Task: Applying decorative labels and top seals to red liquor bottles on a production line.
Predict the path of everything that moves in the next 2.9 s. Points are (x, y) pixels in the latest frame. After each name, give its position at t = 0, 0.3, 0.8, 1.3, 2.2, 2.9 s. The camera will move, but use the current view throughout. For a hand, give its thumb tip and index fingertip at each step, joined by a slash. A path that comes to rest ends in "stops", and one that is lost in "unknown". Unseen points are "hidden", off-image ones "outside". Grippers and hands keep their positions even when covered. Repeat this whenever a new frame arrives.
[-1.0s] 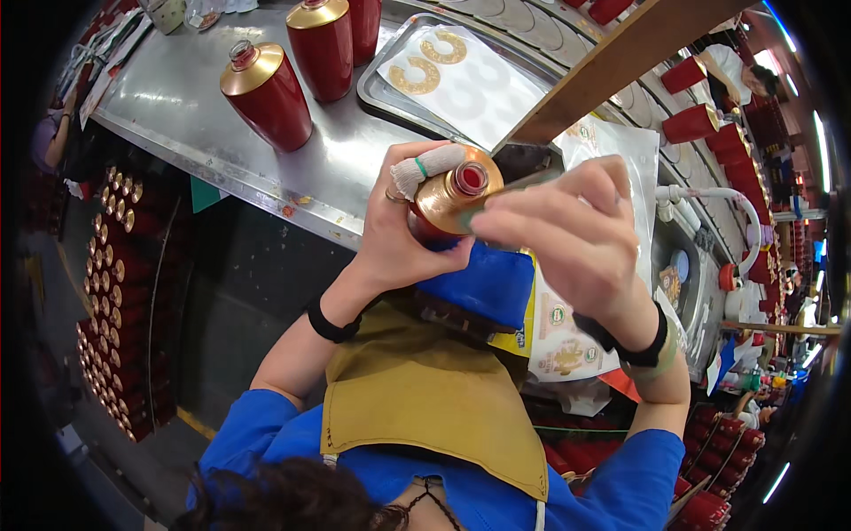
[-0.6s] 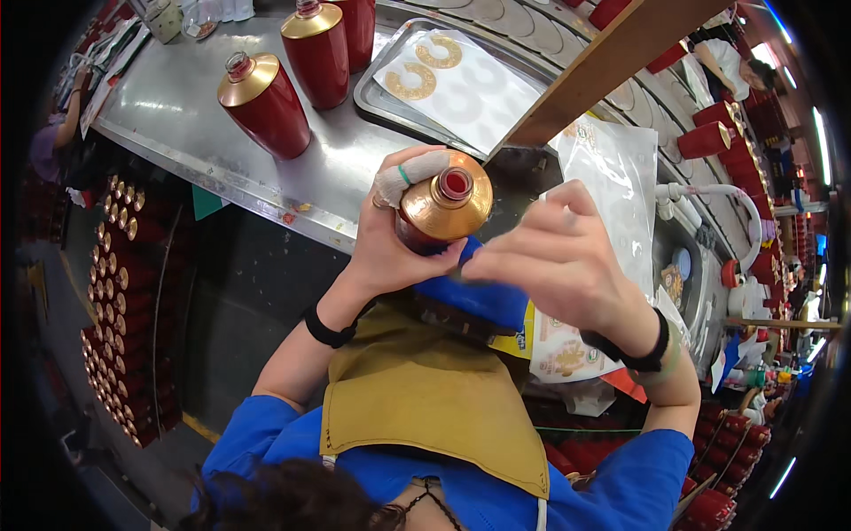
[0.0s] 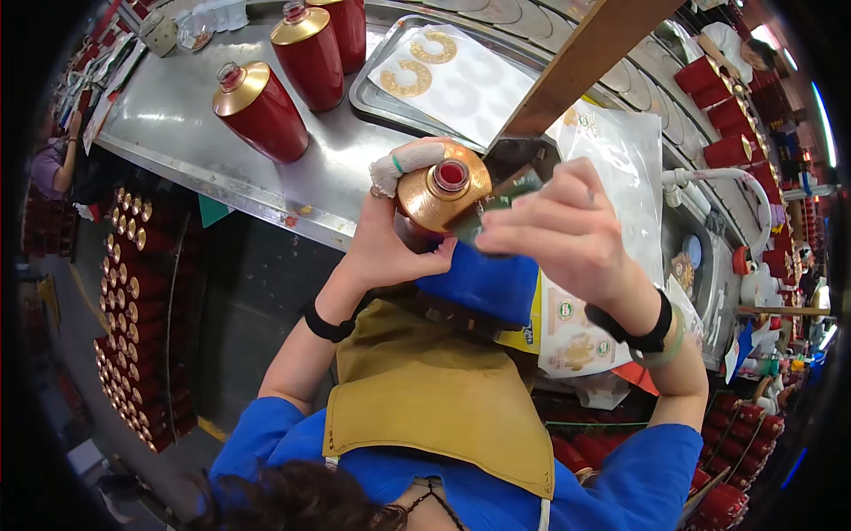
red bottle with gold top: (439, 196) (442, 196) (443, 193) (444, 198) (438, 195) (478, 215)
dark green scraper card: (489, 212) (560, 190) (510, 201) (401, 135) (488, 221) (564, 250)
left hand: (454, 243)/(435, 150) (477, 237)/(441, 146) (485, 222)/(435, 147) (470, 241)/(445, 158) (467, 231)/(432, 143) (489, 193)/(464, 135)
right hand: (509, 246)/(496, 238) (558, 209)/(559, 184) (511, 198)/(515, 165) (412, 133)/(385, 122) (501, 271)/(481, 256) (526, 260)/(552, 199)

